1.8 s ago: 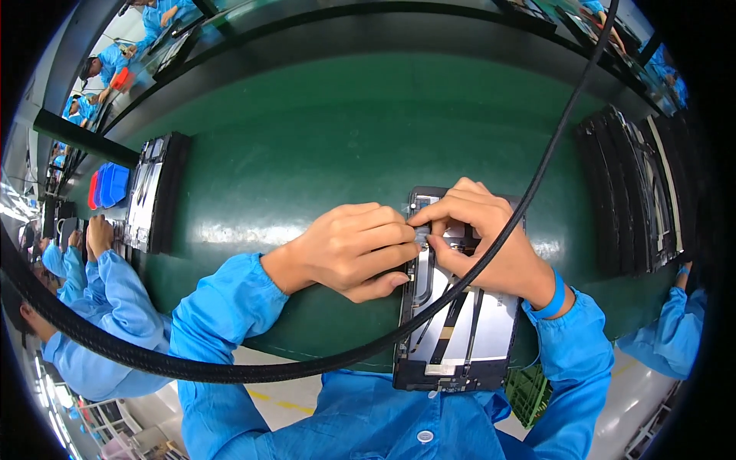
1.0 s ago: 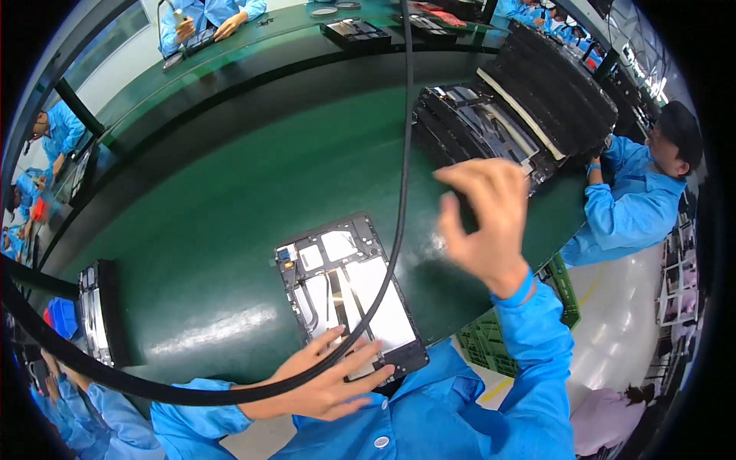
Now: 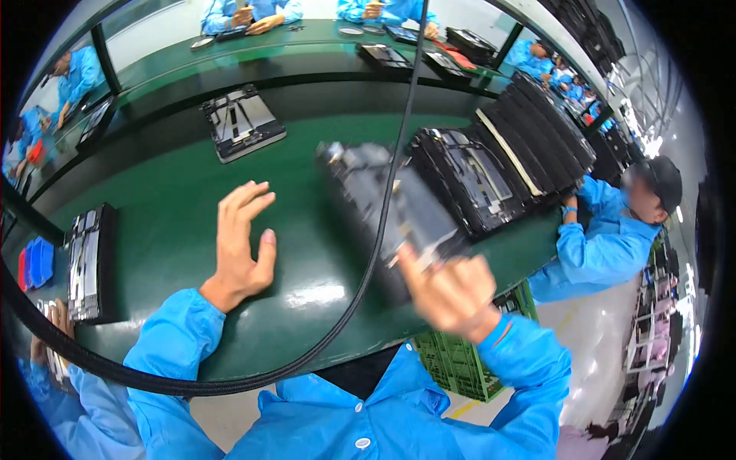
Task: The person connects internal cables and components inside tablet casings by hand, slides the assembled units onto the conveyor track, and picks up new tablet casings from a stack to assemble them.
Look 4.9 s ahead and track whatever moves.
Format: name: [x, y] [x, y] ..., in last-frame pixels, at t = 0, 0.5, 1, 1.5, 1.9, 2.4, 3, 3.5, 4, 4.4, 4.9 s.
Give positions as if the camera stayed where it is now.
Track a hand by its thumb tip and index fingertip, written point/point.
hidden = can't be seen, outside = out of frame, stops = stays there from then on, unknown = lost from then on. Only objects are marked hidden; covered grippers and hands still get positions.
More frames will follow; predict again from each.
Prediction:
open black tablet casing with silver interior: [391, 214] [332, 290] stops
left hand: [265, 235]/[270, 195] [274, 254]/[277, 206] [281, 279]/[287, 206] [281, 282]/[303, 215] [279, 277]/[297, 212] [275, 288]/[285, 276] [282, 293]/[288, 272] [280, 290]/[292, 270] [328, 312]/[332, 299] [342, 299]/[344, 270] [354, 300]/[349, 270]
right hand: [429, 273]/[403, 255] [324, 267]/[312, 253] [308, 245]/[303, 230] [314, 255]/[319, 244] [312, 254]/[321, 245] [319, 263]/[329, 253] [325, 271]/[331, 260] [347, 251]/[354, 243] [354, 249]/[365, 244] [360, 249]/[370, 241] [361, 249]/[369, 242]

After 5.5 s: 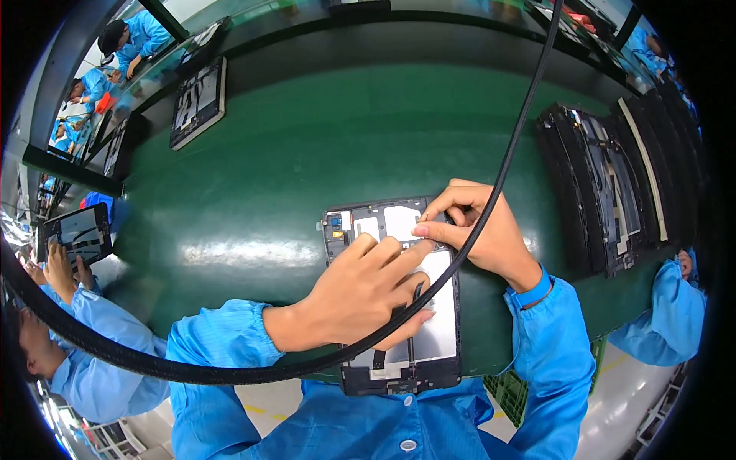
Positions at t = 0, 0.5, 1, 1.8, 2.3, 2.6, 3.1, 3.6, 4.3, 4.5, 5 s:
left hand: [420, 316]/[407, 289] [424, 318]/[404, 287] [428, 322]/[402, 289] [379, 266]/[384, 231] [339, 237]/[332, 220] [336, 230]/[330, 216] [318, 243]/[296, 241] [342, 358]/[334, 351] [326, 334]/[332, 323] [333, 325]/[342, 317] [334, 323]/[341, 312]
right hand: [417, 232]/[423, 220] [416, 230]/[419, 217] [446, 248]/[423, 199] [455, 241]/[434, 193] [385, 315]/[361, 304] [384, 308]/[365, 293] [373, 326]/[372, 319] [375, 308]/[374, 300] [365, 303]/[364, 295] stops

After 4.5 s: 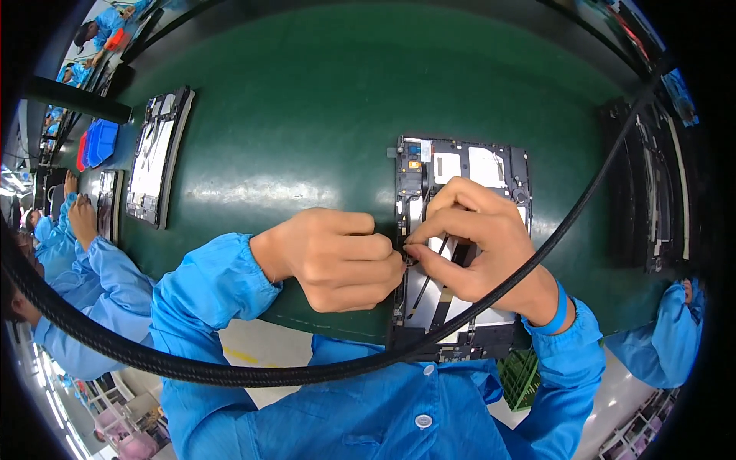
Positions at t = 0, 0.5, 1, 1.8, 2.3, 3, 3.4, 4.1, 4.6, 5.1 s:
open black tablet casing with silver interior: [460, 247] [460, 247] [460, 247] [460, 247] [460, 247] [460, 247] [460, 247] [460, 247] [454, 194] outside
open black tablet casing with silver interior: [654, 190] [654, 190] [654, 190] [654, 190] [654, 190] [654, 190] [654, 190] [654, 190] [654, 190] [651, 173]
left hand: [379, 277]/[391, 267] [380, 274]/[393, 261] [385, 285]/[384, 268] [395, 254]/[390, 235] [398, 225]/[392, 208] [390, 227]/[406, 201] [389, 223]/[409, 200] [371, 204]/[393, 196] [408, 295]/[464, 300] [372, 52]/[383, 47]
right hand: [423, 251]/[425, 241] [420, 250]/[421, 238] [422, 237]/[425, 230] [418, 221]/[418, 211] [423, 196]/[422, 192] [427, 190]/[432, 185] [430, 194]/[435, 186] [464, 156]/[495, 79] [627, 258]/[651, 235] [639, 252]/[657, 216]

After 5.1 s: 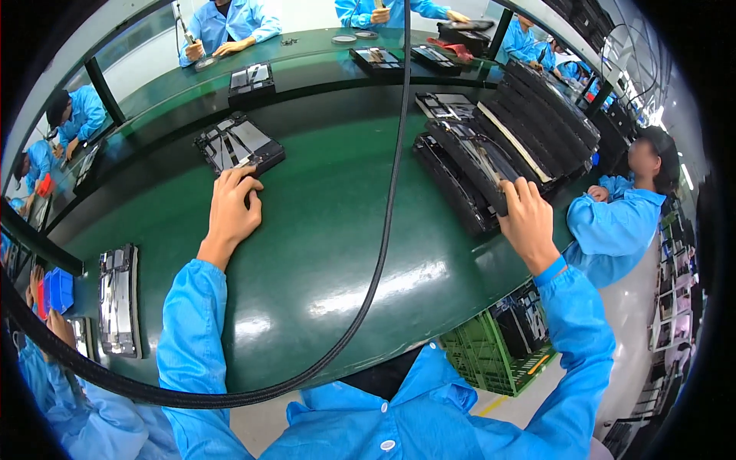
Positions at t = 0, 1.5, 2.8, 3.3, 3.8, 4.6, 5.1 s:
open black tablet casing with silver interior: [238, 145] [177, 184] stops
open black tablet casing with silver interior: [474, 159] [361, 317] stops
left hand: [250, 193]/[256, 187] [307, 309]/[330, 242] [308, 306]/[318, 232] [311, 332]/[327, 309] [310, 341]/[342, 322] [309, 330]/[324, 307] [320, 329]/[363, 313]
right hand: [508, 213]/[502, 179] [352, 258]/[346, 245] [356, 278]/[363, 268] [357, 274]/[362, 266] [350, 271]/[358, 263] [372, 283]/[372, 277] [370, 285]/[371, 278]

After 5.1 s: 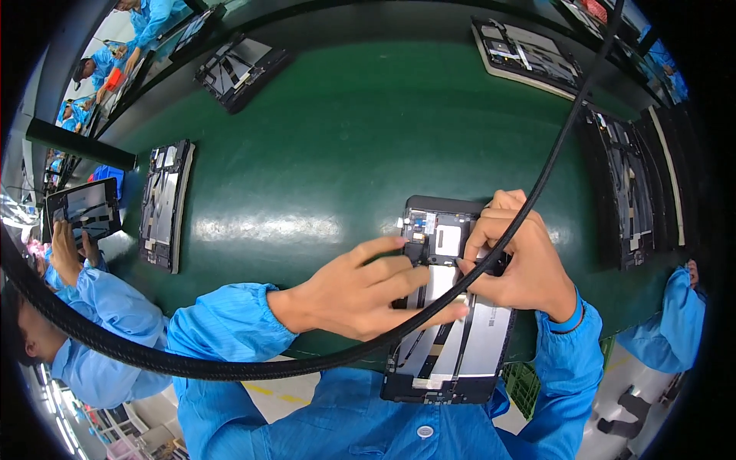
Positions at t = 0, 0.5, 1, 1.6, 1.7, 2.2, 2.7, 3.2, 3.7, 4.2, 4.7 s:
left hand: [397, 299]/[456, 305] [374, 291]/[400, 268] [370, 289]/[398, 269] [371, 281]/[398, 268] [374, 280]/[401, 267] [386, 292]/[408, 263] [412, 303]/[436, 285] [434, 335]/[465, 308] [453, 324]/[454, 313] [456, 333]/[456, 314] [458, 336]/[449, 314]
right hand: [476, 270]/[482, 263] [469, 274]/[482, 266] [480, 276]/[484, 267] [479, 293]/[483, 283] [478, 291]/[482, 283] [478, 285]/[483, 280] [504, 269]/[511, 266] [503, 276]/[528, 272] [503, 280]/[525, 275] [505, 281]/[521, 276] [500, 259]/[505, 252]

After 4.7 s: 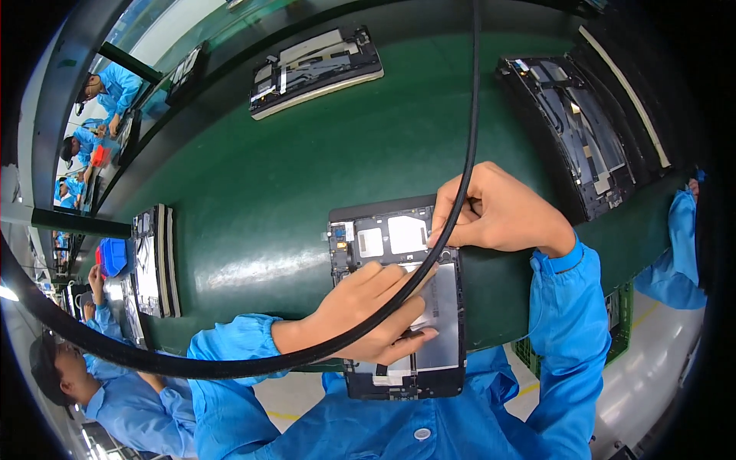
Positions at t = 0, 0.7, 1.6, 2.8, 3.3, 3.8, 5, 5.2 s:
left hand: [419, 331]/[400, 311] [420, 328]/[412, 297] [419, 303]/[412, 278] [341, 360]/[344, 352] [341, 337]/[346, 324] [337, 332]/[345, 318] [331, 293]/[337, 274] [326, 292]/[340, 268]
right hand: [438, 247]/[444, 238] [426, 236]/[426, 219] [457, 255]/[428, 195] [390, 328]/[383, 322] [376, 308]/[372, 298] [372, 307]/[370, 298] [364, 262]/[366, 253] [366, 261]/[367, 253]

